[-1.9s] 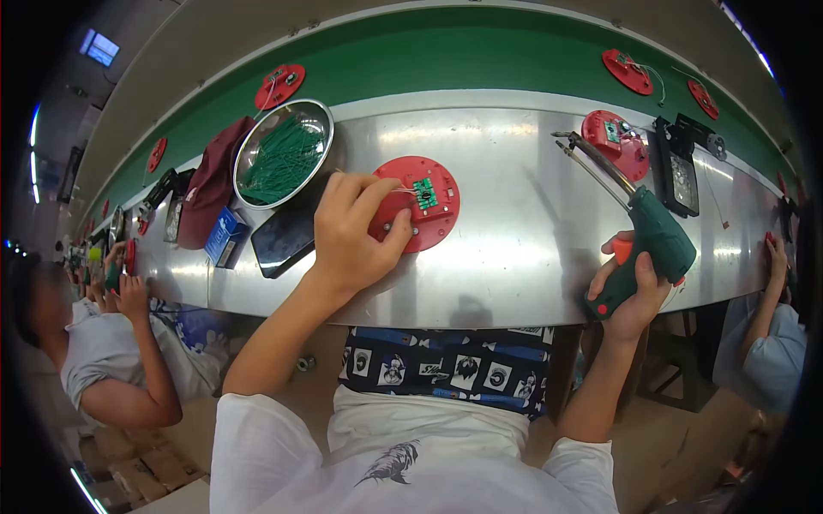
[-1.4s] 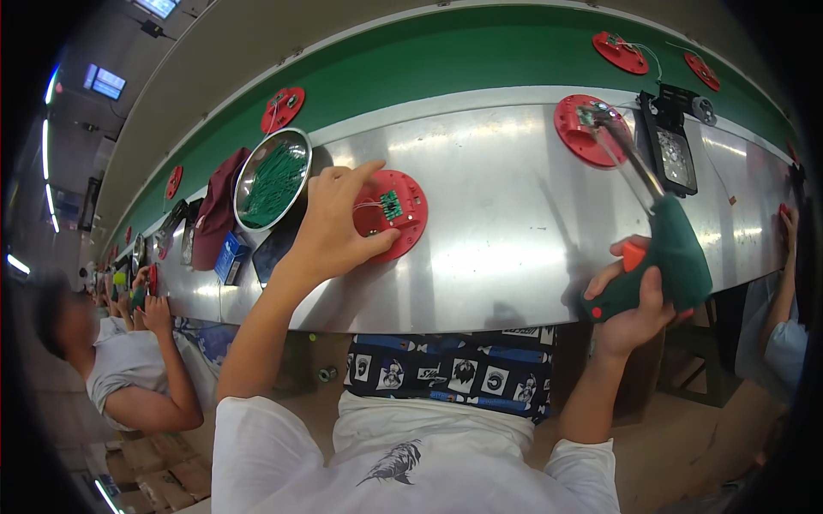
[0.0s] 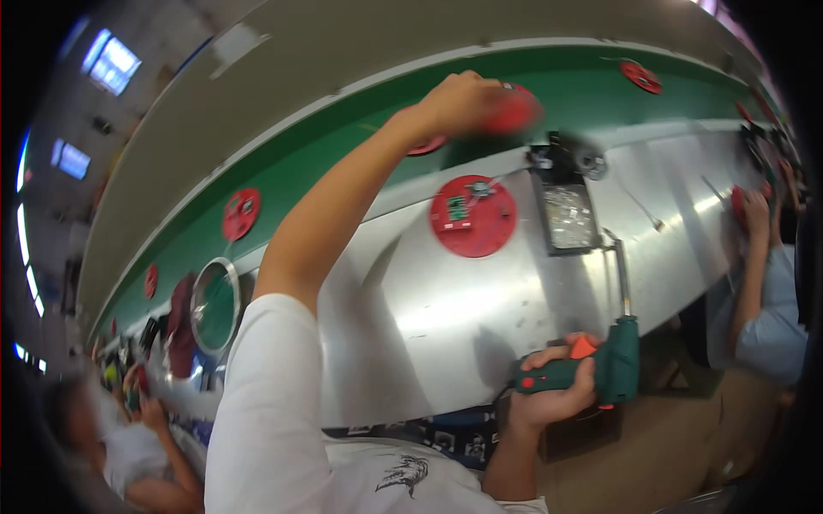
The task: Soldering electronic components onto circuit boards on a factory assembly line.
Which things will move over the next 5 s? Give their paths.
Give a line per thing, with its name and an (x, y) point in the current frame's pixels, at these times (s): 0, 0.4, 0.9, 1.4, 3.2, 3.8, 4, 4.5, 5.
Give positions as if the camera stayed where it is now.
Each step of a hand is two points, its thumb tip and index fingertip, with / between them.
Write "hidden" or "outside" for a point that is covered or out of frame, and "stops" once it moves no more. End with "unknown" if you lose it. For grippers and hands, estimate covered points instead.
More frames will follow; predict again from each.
green soldering gun: (615, 357) (612, 339) (575, 329) (509, 305) (488, 314) (427, 390) (415, 404) (399, 396) (427, 382)
red disc with circuit board: (507, 109) (343, 304) (316, 332) (302, 349) (288, 358) stops
left hand: (496, 111)/(494, 101) (316, 307)/(336, 307) (317, 317)/(320, 300) (310, 338)/(306, 329) (181, 292)/(182, 281) (276, 366)/(276, 362) (292, 366)/(290, 367) (298, 362)/(295, 366) (298, 361)/(295, 366)
right hand: (595, 361)/(587, 335) (595, 338)/(581, 317) (553, 336)/(542, 314) (495, 319)/(489, 300) (472, 337)/(475, 309) (412, 423)/(420, 367) (403, 431)/(406, 389) (395, 420)/(385, 397) (415, 413)/(423, 360)

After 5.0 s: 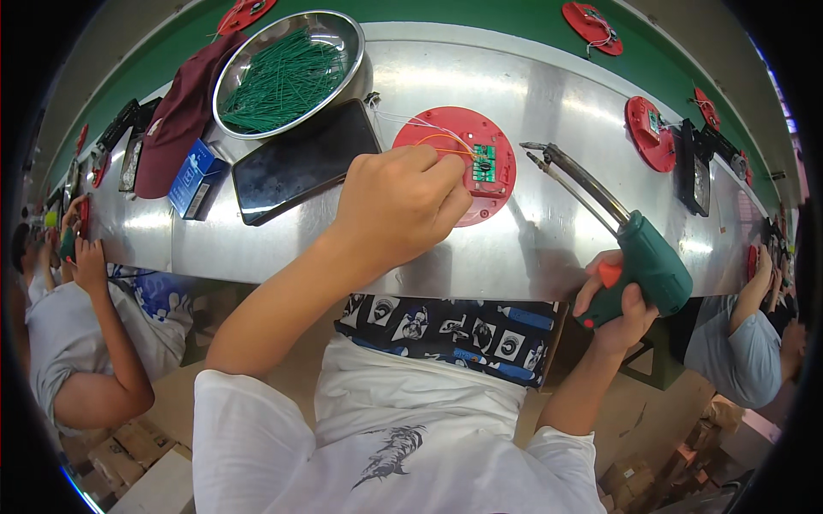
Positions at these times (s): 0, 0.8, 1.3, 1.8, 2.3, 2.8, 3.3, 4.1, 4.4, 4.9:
green soldering gun: (646, 257) (612, 278) (609, 272) (653, 263) (616, 276) (622, 254) (670, 240) (697, 271) (718, 310) (701, 304)
red disc with circuit board: (455, 166) (455, 166) (455, 166) (455, 166) (455, 166) (455, 166) (455, 166) (495, 180) (576, 28) (648, 21)
red disc with circuit board: (592, 28) (592, 28) (592, 28) (592, 28) (592, 28) (592, 28) (592, 28) (592, 28) (592, 28) (708, 115)
left hand: (452, 178)/(444, 184) (449, 179)/(463, 162) (449, 185)/(461, 164) (450, 188)/(459, 172) (444, 184)/(460, 166) (447, 185)/(458, 169) (451, 185)/(460, 172) (475, 208)/(503, 148) (550, 35)/(563, 10) (686, 107)/(701, 105)
right hand: (632, 286)/(623, 235) (589, 310)/(584, 260) (580, 303)/(583, 264) (639, 290)/(633, 239) (595, 304)/(590, 259) (608, 288)/(595, 251) (664, 259)/(638, 235) (688, 274)/(674, 245) (712, 303)/(704, 276) (698, 296)/(691, 276)

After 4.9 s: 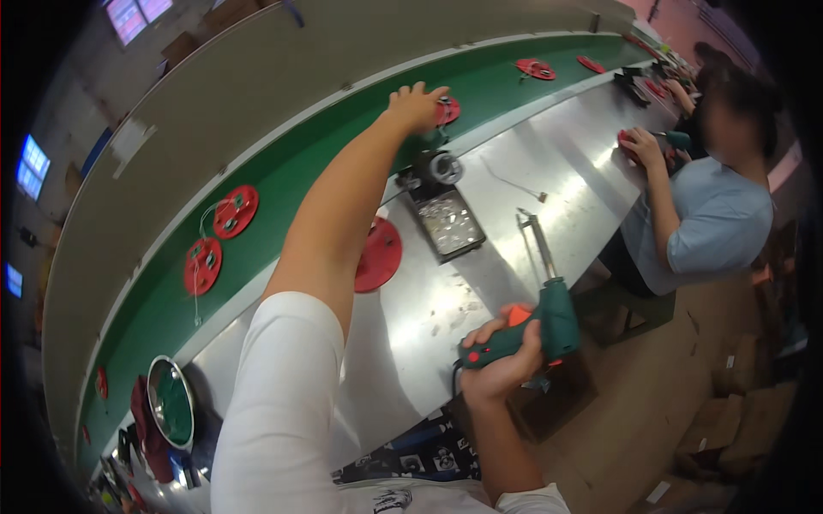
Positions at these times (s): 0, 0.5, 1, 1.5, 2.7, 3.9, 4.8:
green soldering gun: (553, 319) (544, 309) (544, 300) (550, 290) (553, 258) (530, 264) (513, 276)
red disc with circuit board: (441, 111) (363, 174) (362, 254) stops
red disc with circuit board: (202, 266) (202, 266) (232, 237) (278, 364) (249, 411) stops
left hand: (430, 122)/(443, 98) (341, 194)/(345, 176) (233, 235)/(212, 228) (262, 362)/(251, 349) (167, 368)/(166, 363) (167, 377)/(170, 372) (159, 393)/(159, 383)
right hand: (538, 321)/(516, 309) (529, 314)/(509, 302) (534, 303)/(507, 298) (541, 290)/(510, 290) (544, 260)/(524, 264) (525, 271)/(500, 269) (507, 285)/(485, 281)

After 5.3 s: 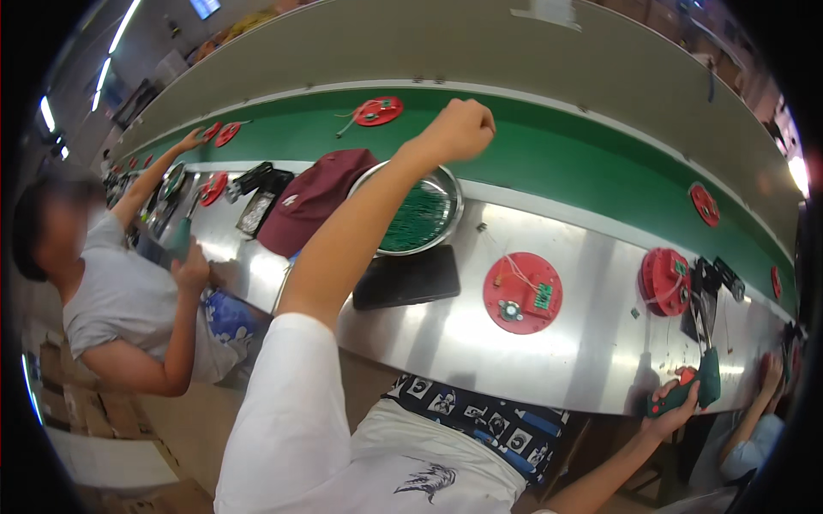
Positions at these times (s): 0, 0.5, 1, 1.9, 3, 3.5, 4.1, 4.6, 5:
green soldering gun: (703, 378) (671, 376) (666, 368) (669, 365) (679, 375) (682, 383) (682, 382) (674, 374) (621, 383)
red disc with circuit board: (522, 293) (522, 293) (522, 293) (522, 293) (522, 293) (558, 109) (599, 171) (520, 307) (520, 303)
left hand: (475, 130)/(477, 132) (502, 275)/(512, 267) (383, 173)/(381, 170) (410, 178)/(408, 178) (528, 241)/(520, 227) (558, 114)/(543, 102) (586, 180)/(571, 173) (515, 286)/(513, 267) (513, 309)/(529, 294)
right hand: (697, 378)/(685, 368) (660, 391)/(656, 361) (660, 380)/(646, 362) (663, 378)/(649, 364) (672, 383)/(660, 365) (675, 388)/(665, 371) (674, 385)/(665, 368) (664, 383)/(654, 365) (597, 400)/(610, 365)

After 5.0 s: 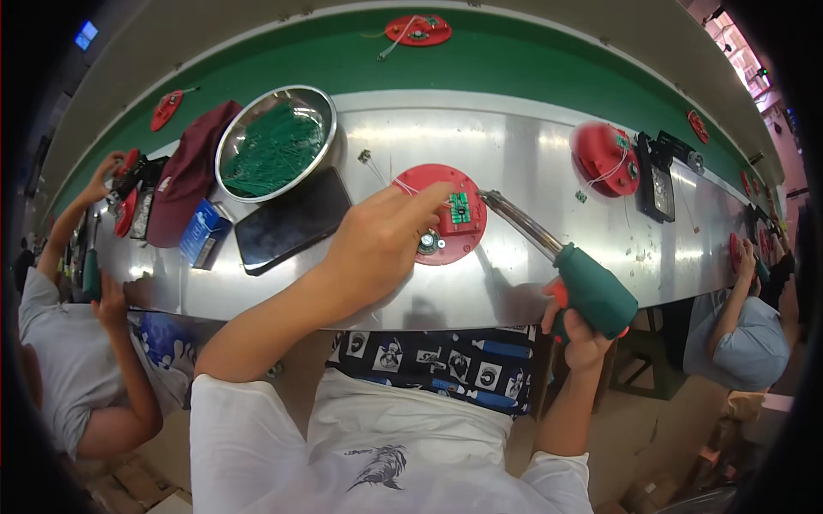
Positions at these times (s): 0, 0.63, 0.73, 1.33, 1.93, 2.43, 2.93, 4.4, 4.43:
green soldering gun: (590, 288) (581, 289) (578, 286) (591, 284) (591, 272) (637, 255) (653, 257) (666, 271) (666, 272)
red disc with circuit board: (437, 213) (435, 214) (435, 214) (435, 214) (435, 214) (435, 214) (460, 193) (452, 13) (452, 13)
red disc with circuit board: (418, 30) (418, 30) (418, 30) (418, 30) (418, 30) (418, 30) (418, 30) (473, 213) (460, 218)
left hand: (433, 223)/(447, 201) (427, 227)/(435, 218) (427, 226)/(435, 217) (427, 226)/(436, 215) (429, 226)/(437, 213) (427, 227)/(436, 216) (448, 196)/(467, 154) (447, 228)/(441, 217) (439, 231)/(434, 219)
right hand: (567, 313)/(572, 269) (563, 321)/(559, 276) (558, 319)/(559, 277) (573, 317)/(570, 269) (576, 304)/(562, 272) (632, 272)/(608, 251) (644, 265)/(624, 249) (663, 275)/(642, 255) (663, 274)/(642, 254)

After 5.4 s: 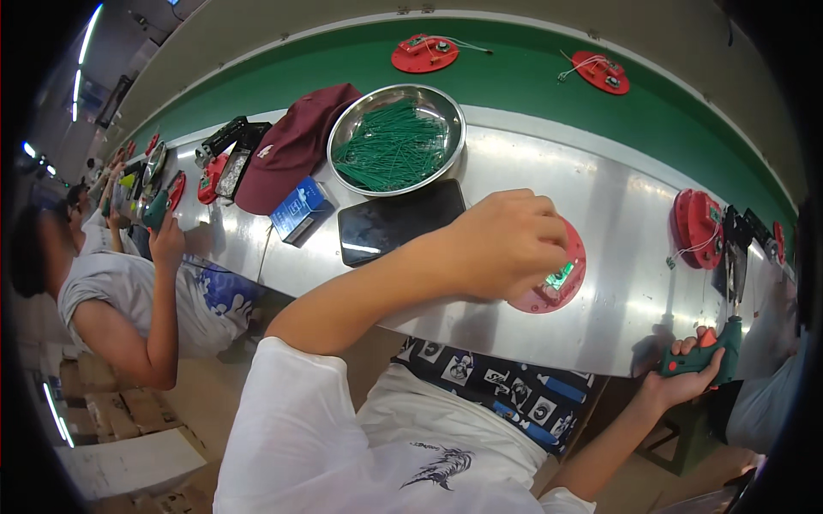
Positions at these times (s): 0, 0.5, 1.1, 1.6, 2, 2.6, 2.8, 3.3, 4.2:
green soldering gun: (724, 348) (721, 354) (722, 349) (722, 354) (645, 380) (634, 363) (651, 368) (638, 373) (645, 354)
left hand: (544, 266)/(558, 259) (521, 224)/(528, 210) (435, 128)/(436, 120) (466, 117)/(477, 110) (532, 274)/(538, 266) (531, 272)/(534, 266) (529, 271)/(534, 262) stops
right hand: (719, 351)/(708, 329) (718, 354)/(709, 329) (720, 350)/(709, 326) (715, 357)/(705, 330) (619, 394)/(632, 353) (610, 387)/(613, 352) (630, 389)/(632, 345) (616, 394)/(619, 350) (623, 384)/(622, 343)

